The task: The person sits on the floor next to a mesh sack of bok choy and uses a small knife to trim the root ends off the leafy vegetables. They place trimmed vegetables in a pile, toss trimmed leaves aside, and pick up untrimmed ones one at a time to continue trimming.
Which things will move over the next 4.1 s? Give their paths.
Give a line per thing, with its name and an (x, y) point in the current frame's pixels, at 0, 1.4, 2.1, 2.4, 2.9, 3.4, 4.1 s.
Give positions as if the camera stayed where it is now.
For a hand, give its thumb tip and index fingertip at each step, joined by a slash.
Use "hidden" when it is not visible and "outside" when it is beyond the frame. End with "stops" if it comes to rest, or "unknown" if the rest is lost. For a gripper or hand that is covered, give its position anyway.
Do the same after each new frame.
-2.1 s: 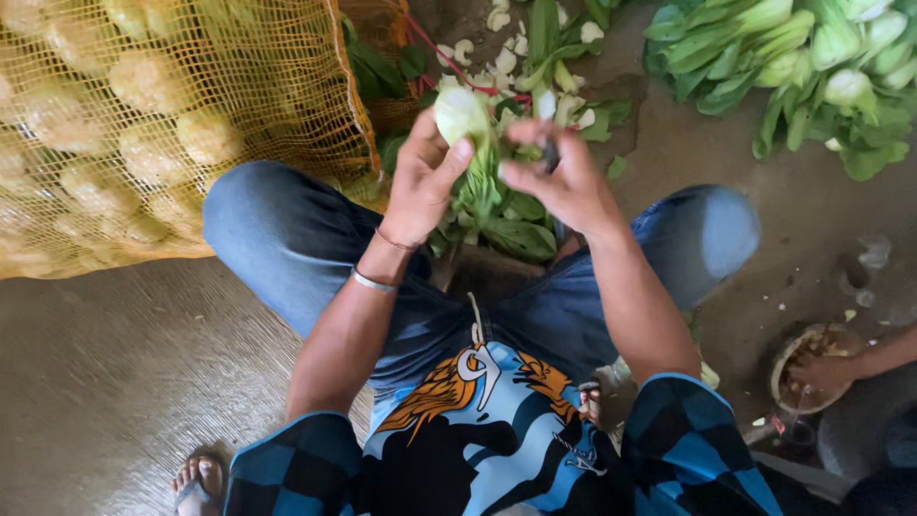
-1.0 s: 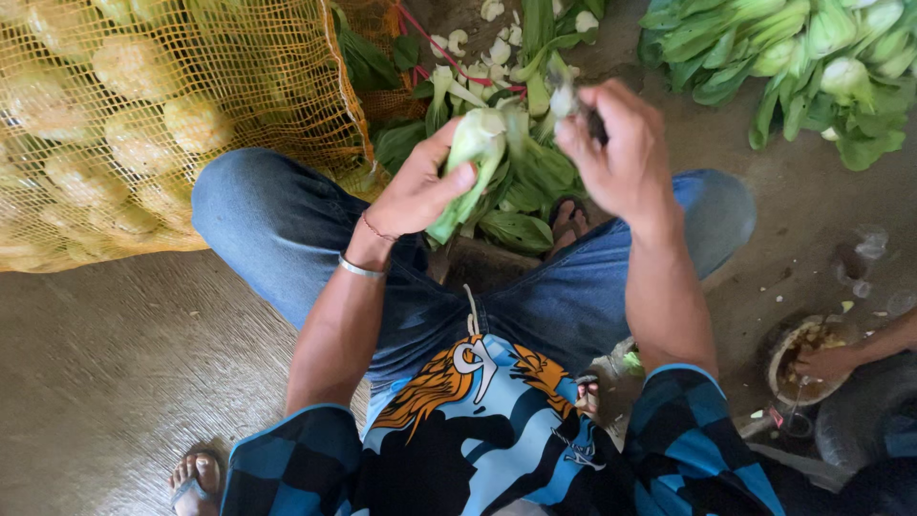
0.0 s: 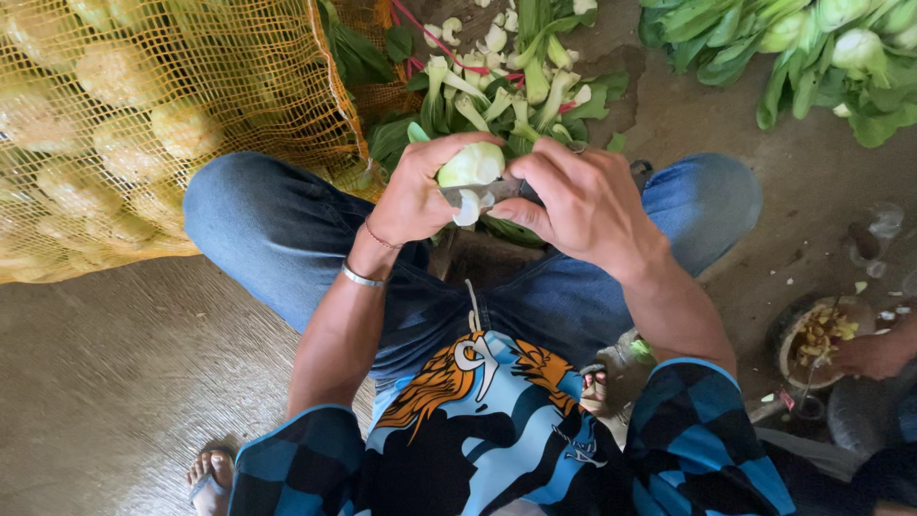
small knife with dark handle: (499, 189) (542, 137) (539, 122) (693, 42) (409, 55) (384, 136) (393, 129)
small bok choy head: (470, 166) (472, 124) (511, 150) outside hidden hidden hidden
left hand: (492, 201)/(497, 145) (503, 163)/(496, 95) (501, 205)/(479, 149) (508, 219)/(488, 176) (519, 244)/(503, 203) (475, 247)/(456, 211) (461, 234)/(463, 180)
right hand: (492, 213)/(521, 176) (542, 168)/(540, 157) (509, 161)/(529, 129) outside (386, 71)/(388, 62) (360, 140)/(357, 105) (390, 154)/(391, 118)

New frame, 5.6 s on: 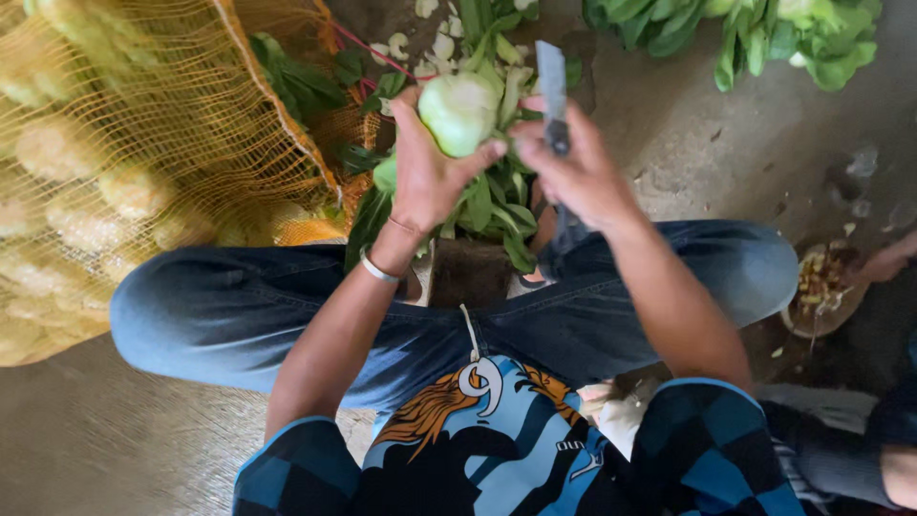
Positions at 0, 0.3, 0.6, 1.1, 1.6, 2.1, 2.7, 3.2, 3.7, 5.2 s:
small knife with dark handle: (556, 126) (552, 140) (536, 142) (489, 156) (507, 170) (536, 179) (547, 212) (555, 164) (503, 201) (501, 228)
plump bok choy head: (458, 120) (498, 179) (492, 206) (480, 234) (476, 226) (473, 189) (478, 195) (450, 201) (462, 188) (469, 223)
left hand: (504, 147)/(425, 85) (504, 182)/(482, 124) (501, 184)/(471, 135) (422, 137)/(424, 133) (448, 167)/(475, 188) (500, 230)/(458, 155) (492, 240)/(472, 159) (440, 211)/(468, 165) (478, 232)/(469, 145) (481, 268)/(480, 194)
right hand: (525, 144)/(529, 106) (547, 143)/(518, 127) (538, 165)/(509, 151) (485, 196)/(465, 177) (474, 190)/(492, 173) (497, 204)/(501, 162) (516, 235)/(526, 195) (538, 189)/(537, 166) (507, 221)/(525, 181) (517, 241)/(524, 215)

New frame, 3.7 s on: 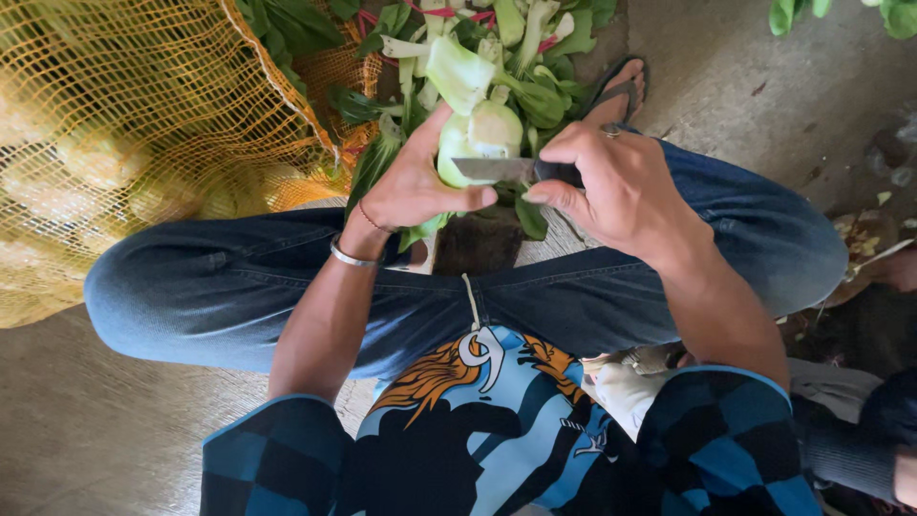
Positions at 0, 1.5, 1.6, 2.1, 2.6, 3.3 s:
small knife with dark handle: (524, 171) (520, 203) (519, 205) (534, 185) (556, 151) (576, 160)
plump bok choy head: (476, 149) (482, 191) (482, 194) (479, 207) (468, 175) (439, 90)
left hand: (492, 201)/(486, 97) (494, 242)/(497, 159) (488, 245)/(495, 160) (486, 253)/(493, 166) (481, 225)/(466, 130) (473, 139)/(516, 119)
right hand: (528, 194)/(552, 148) (537, 218)/(548, 190) (543, 216)/(555, 190) (543, 207)/(556, 175) (561, 145)/(562, 140) (579, 185)/(589, 159)

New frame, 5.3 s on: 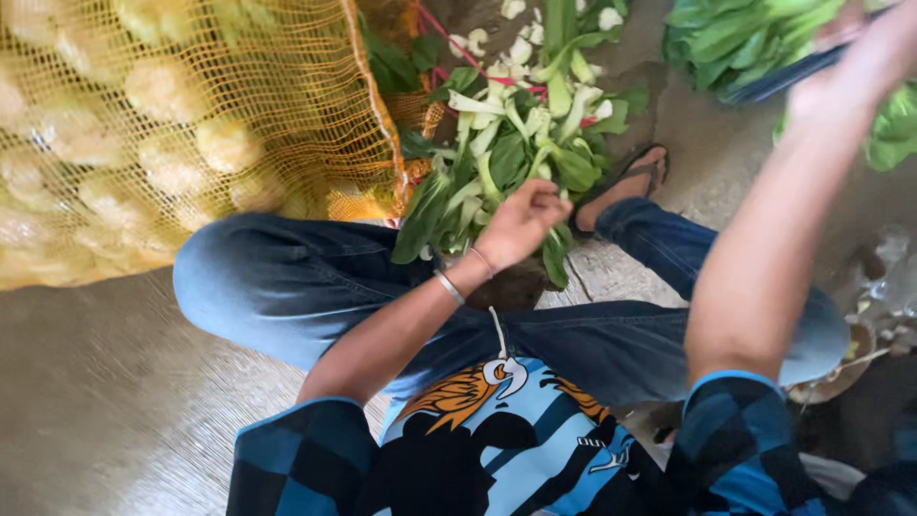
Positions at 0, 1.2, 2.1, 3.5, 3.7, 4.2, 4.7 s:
small knife with dark handle: hidden hidden (729, 103) (559, 232) (554, 234) (553, 233) (570, 239)
long leafy bok choy head: hidden (370, 61) (643, 103) (521, 181) (518, 182) (526, 194) (517, 200)
left hand: (568, 201)/(559, 182) (533, 228)/(532, 205) (499, 136)/(507, 122) (549, 207)/(512, 140) (545, 205)/(509, 143) (530, 225)/(518, 159) (534, 216)/(507, 167)

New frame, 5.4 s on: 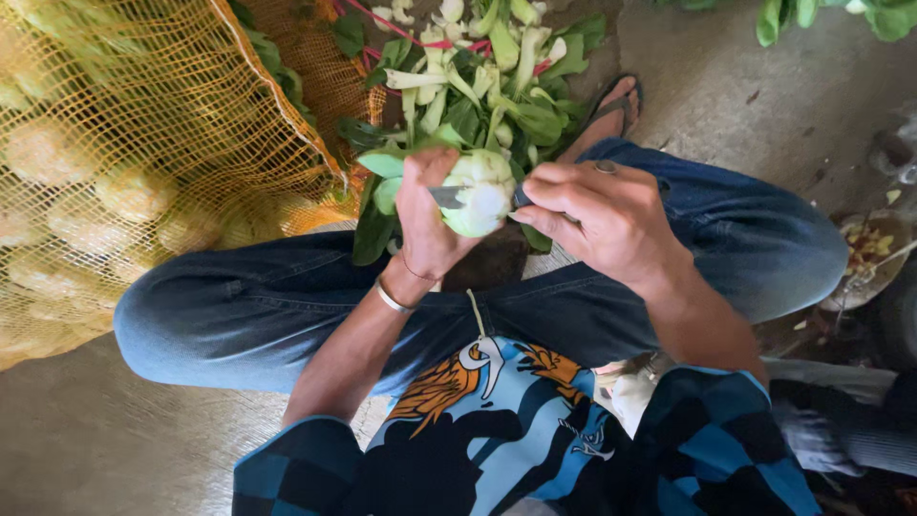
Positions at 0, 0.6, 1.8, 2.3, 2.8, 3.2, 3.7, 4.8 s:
small knife with dark handle: (513, 196) (601, 148) (591, 91) (566, 127) (513, 168) (572, 189) outside (305, 160)
long leafy bok choy head: (471, 191) (460, 207) (530, 179) (481, 182) (456, 159) (518, 140) outside hidden
left hand: (501, 207)/(457, 155) (489, 213)/(445, 166) (471, 160)/(436, 95) (464, 140)/(475, 118) (437, 133)/(430, 118) (409, 125)/(373, 98) (465, 142)/(448, 117) (513, 191)/(497, 155)
right hand: (522, 216)/(539, 193) (582, 174)/(612, 153) (570, 121)/(543, 102) (527, 139)/(517, 123) (487, 189)/(481, 169) (542, 108)/(540, 113) outside (189, 71)/(186, 22)

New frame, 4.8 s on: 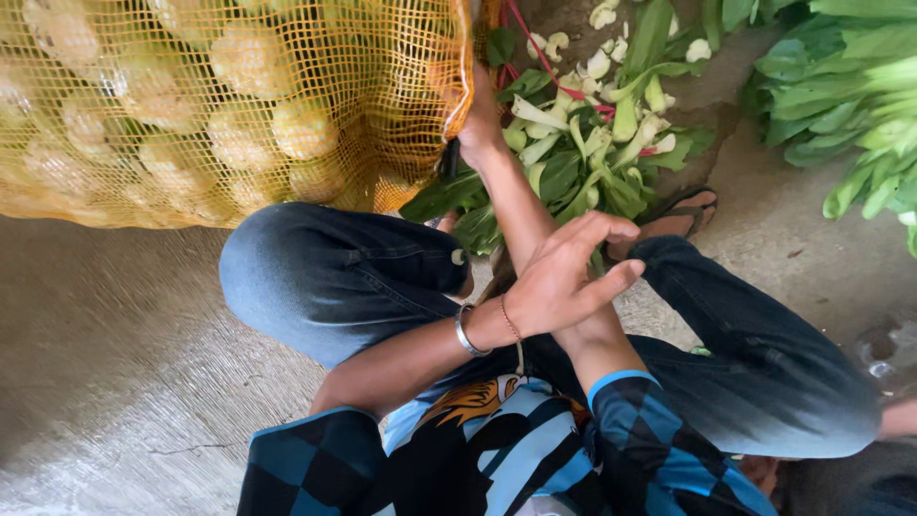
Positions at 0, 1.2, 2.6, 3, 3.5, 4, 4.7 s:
small knife with dark handle: (450, 155) (725, 226) (653, 243) (637, 259) (653, 253) (685, 260) (658, 257)
slender bok choy head: hidden (646, 195) (581, 222) (569, 244) (595, 242) (586, 248) (598, 261)
left hand: (633, 270)/(629, 231) (546, 176)/(554, 172) (579, 239)/(581, 179) (574, 250)/(576, 199) (587, 260)/(615, 212) (593, 257)/(600, 208) (610, 289)/(617, 220)
right hand: (401, 35)/outside (675, 235)/(681, 235) (604, 243)/(621, 217) (586, 249)/(613, 214) (612, 271)/(623, 224) (643, 256)/(691, 209) (601, 259)/(655, 226)

